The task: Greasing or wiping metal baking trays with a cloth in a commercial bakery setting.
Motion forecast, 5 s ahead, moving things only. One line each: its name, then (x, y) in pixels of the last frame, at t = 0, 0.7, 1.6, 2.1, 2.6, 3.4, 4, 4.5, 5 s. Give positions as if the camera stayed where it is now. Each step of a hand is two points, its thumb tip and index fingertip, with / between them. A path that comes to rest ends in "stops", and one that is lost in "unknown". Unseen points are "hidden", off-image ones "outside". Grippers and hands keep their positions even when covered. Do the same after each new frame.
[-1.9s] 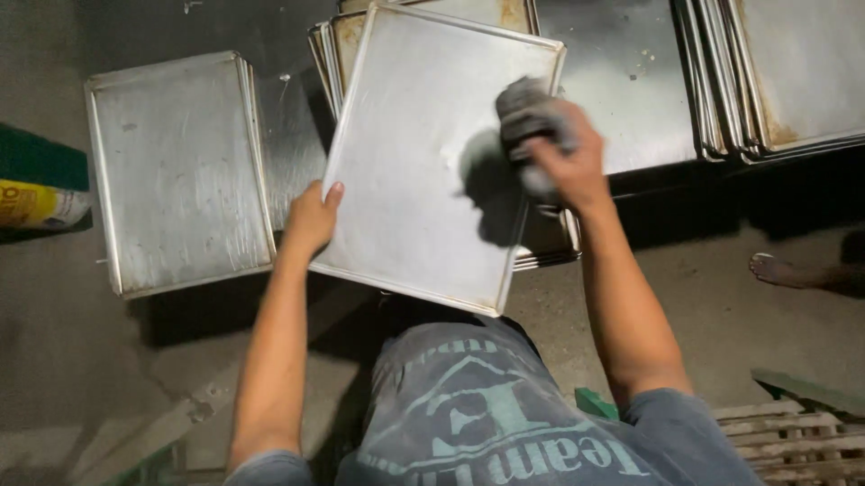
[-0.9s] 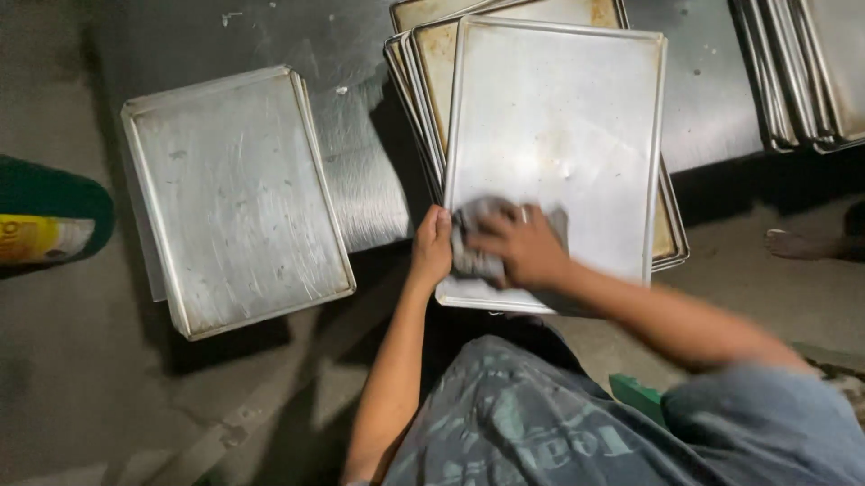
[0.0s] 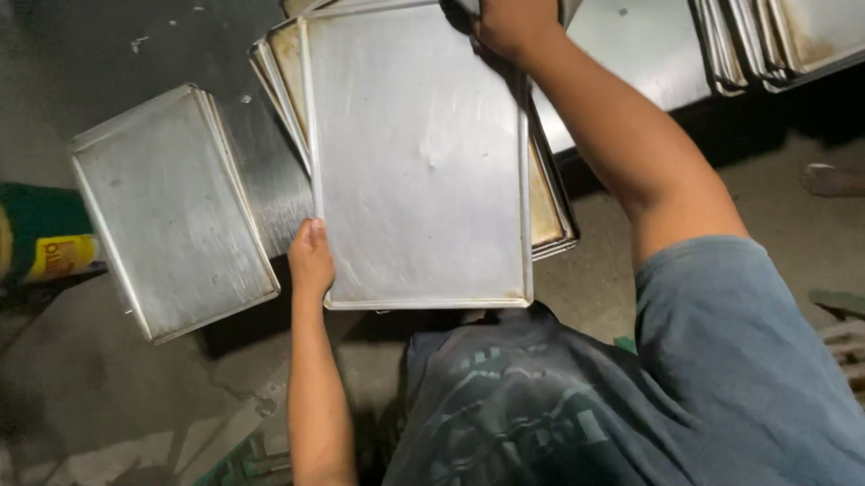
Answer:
grey wiping cloth: (383, 204) (407, 283) (390, 200) (358, 37) (413, 275) (602, 240) (528, 192) (385, 113) (326, 269)
silver metal baking tray: (419, 154) (420, 159) (436, 160) (435, 174) (433, 167) (395, 178) (351, 231) (397, 187) (398, 177)
left hand: (318, 221)/(325, 237) (327, 202)/(339, 218) (332, 228)/(347, 240) (333, 233)/(339, 252) (333, 221)/(335, 236) (406, 316)/(431, 303) (310, 351)/(283, 314) (353, 313)/(362, 304) (367, 315)/(373, 307)

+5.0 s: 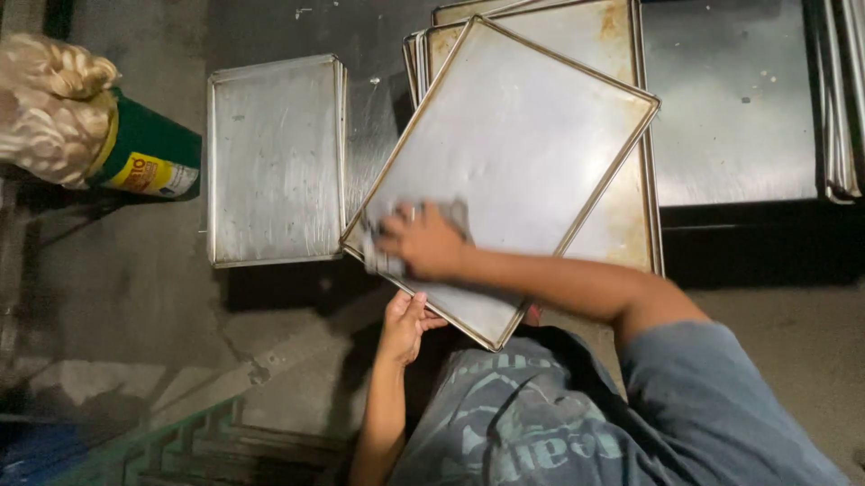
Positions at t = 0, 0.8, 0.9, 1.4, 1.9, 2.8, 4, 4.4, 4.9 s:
grey wiping cloth: (411, 238) (482, 204) (535, 112) (498, 237) (562, 191) (561, 264) (589, 191) (592, 192) (577, 198)
silver metal baking tray: (497, 181) (495, 174) (493, 177) (495, 179) (490, 181) (470, 202) (291, 167) stops
left hand: (424, 298)/(431, 293) (418, 286)/(428, 281) (417, 285)/(428, 280) (425, 292)/(432, 288) (460, 309)/(467, 302) (435, 303)/(437, 282) (289, 260)/(302, 229) (360, 231)/(354, 218) (446, 238)/(437, 229)
right hand: (405, 254)/(383, 236) (484, 237)/(453, 205) (514, 153)/(497, 117) (485, 276)/(468, 235) (552, 226)/(530, 189) (566, 307)/(557, 267) (559, 217)/(555, 180) (560, 218)/(559, 182) (549, 218)/(559, 176)

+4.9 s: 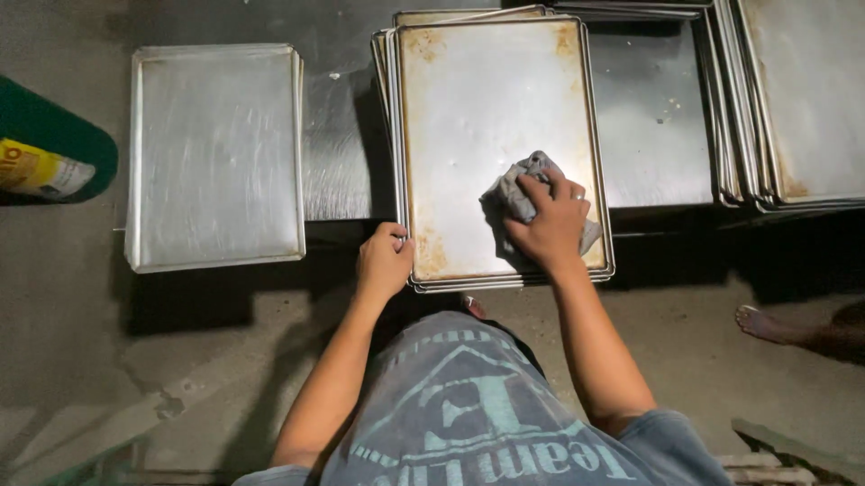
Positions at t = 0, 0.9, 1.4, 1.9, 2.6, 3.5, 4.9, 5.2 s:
grey wiping cloth: (538, 198) (572, 228) (672, 192) (571, 173) (461, 129) (428, 53) (445, 185) (437, 64)
metal baking tray with brown-stained corners: (500, 149) (433, 109) (494, 176) (486, 177) (485, 155) (489, 154) (496, 159) (489, 162)
left hand: (412, 239)/(401, 231) (337, 166)/(333, 159) (538, 280)/(537, 274) (398, 163)/(379, 162) (395, 200)/(389, 209) (390, 201)/(390, 214) (388, 204)/(393, 213) (389, 206)/(392, 222)
right hand: (512, 217)/(522, 178) (571, 228)/(576, 199) (662, 192)/(683, 179) (542, 189)/(552, 147) (446, 158)/(425, 124) (399, 74)/(394, 42) (425, 213)/(409, 178) (411, 88)/(405, 56)

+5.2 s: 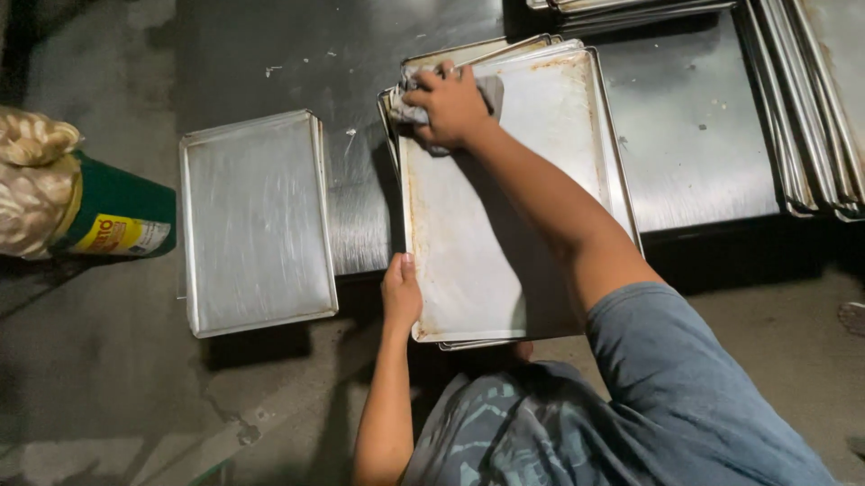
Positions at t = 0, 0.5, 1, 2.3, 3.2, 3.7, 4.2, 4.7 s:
grey wiping cloth: (443, 103) (511, 273) (547, 107) (534, 268) (638, 292) (453, 324) (593, 348) (445, 232)
metal baking tray with brown-stained corners: (508, 197) (508, 196) (505, 201) (501, 186) (490, 199) (493, 192) (483, 202) (489, 203)
right hand: (419, 131)/(409, 101) (496, 309)/(472, 266) (520, 146)/(510, 107) (520, 298)/(497, 256) (601, 300)/(594, 274) (422, 353)/(424, 333) (549, 359)/(552, 339) (413, 252)/(413, 239)

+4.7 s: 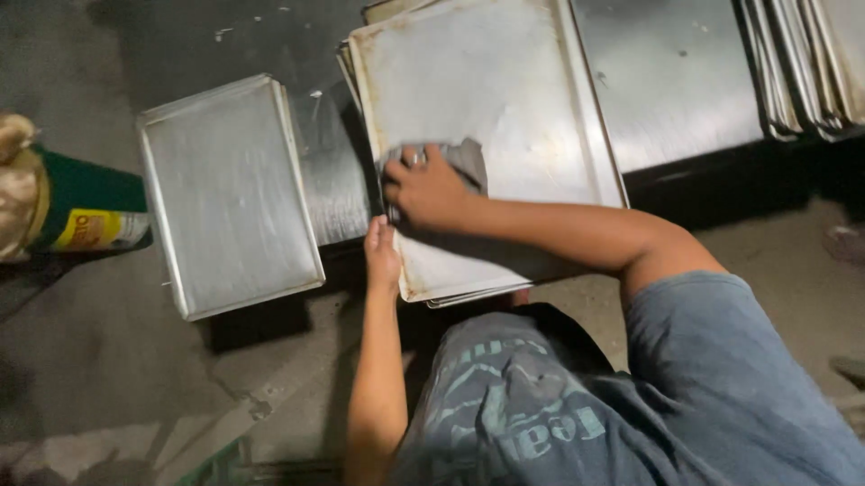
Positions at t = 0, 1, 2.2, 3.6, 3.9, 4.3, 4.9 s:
grey wiping cloth: (432, 178) (599, 91) (656, 190) (428, 150) (372, 188) (418, 134) (456, 35)
metal baking tray with brown-stained corners: (476, 143) (465, 132) (430, 168) (445, 216) (449, 191) (455, 194) (452, 183)
left hand: (385, 221)/(396, 220) (379, 211)/(382, 227) (400, 322)/(429, 286) (392, 326)/(360, 280) (401, 312)/(387, 292) (406, 308)/(391, 290) (402, 299)/(404, 291)
right hand: (401, 204)/(398, 190) (550, 100)/(554, 93) (679, 168)/(661, 156) (394, 179)/(390, 148) (372, 219)/(338, 200) (397, 173)/(380, 132) (426, 80)/(416, 38)

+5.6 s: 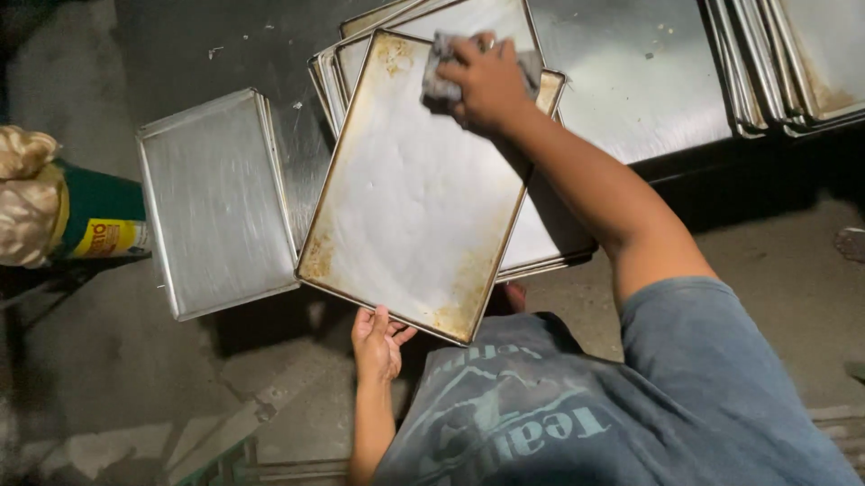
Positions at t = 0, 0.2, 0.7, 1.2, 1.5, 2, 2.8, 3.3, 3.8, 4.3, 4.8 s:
grey wiping cloth: (476, 76) (442, 145) (507, 183) (442, 263) (509, 228) (569, 161) (570, 170) (595, 179) (515, 201) (426, 110) (474, 244)
metal baking tray with brown-stained corners: (428, 186) (424, 183) (422, 181) (415, 183) (414, 211) (209, 204) (228, 213) stops
dark-rimmed metal baking tray: (459, 140) (459, 140) (459, 140) (459, 140) (459, 140) (459, 140) (459, 140) (505, 154) (488, 143) (476, 143) (466, 127)
left hand: (380, 306)/(384, 305) (378, 305)/(380, 304) (377, 304)/(379, 300) (373, 306)/(375, 298) (356, 299)/(353, 271) (186, 364)/(179, 339) (358, 278)/(347, 253) (413, 257)/(406, 245) (406, 232)/(384, 204) (409, 228)/(397, 196) (405, 230)/(393, 198)
right hand: (454, 120)/(436, 84) (428, 183)/(413, 144) (495, 216)/(468, 186) (443, 298)/(413, 266) (496, 262)/(484, 222) (530, 182)/(534, 146) (527, 182)/(535, 146) (590, 161)/(609, 122) (498, 241)/(483, 191) (417, 146)/(396, 119) (462, 287)/(431, 256)

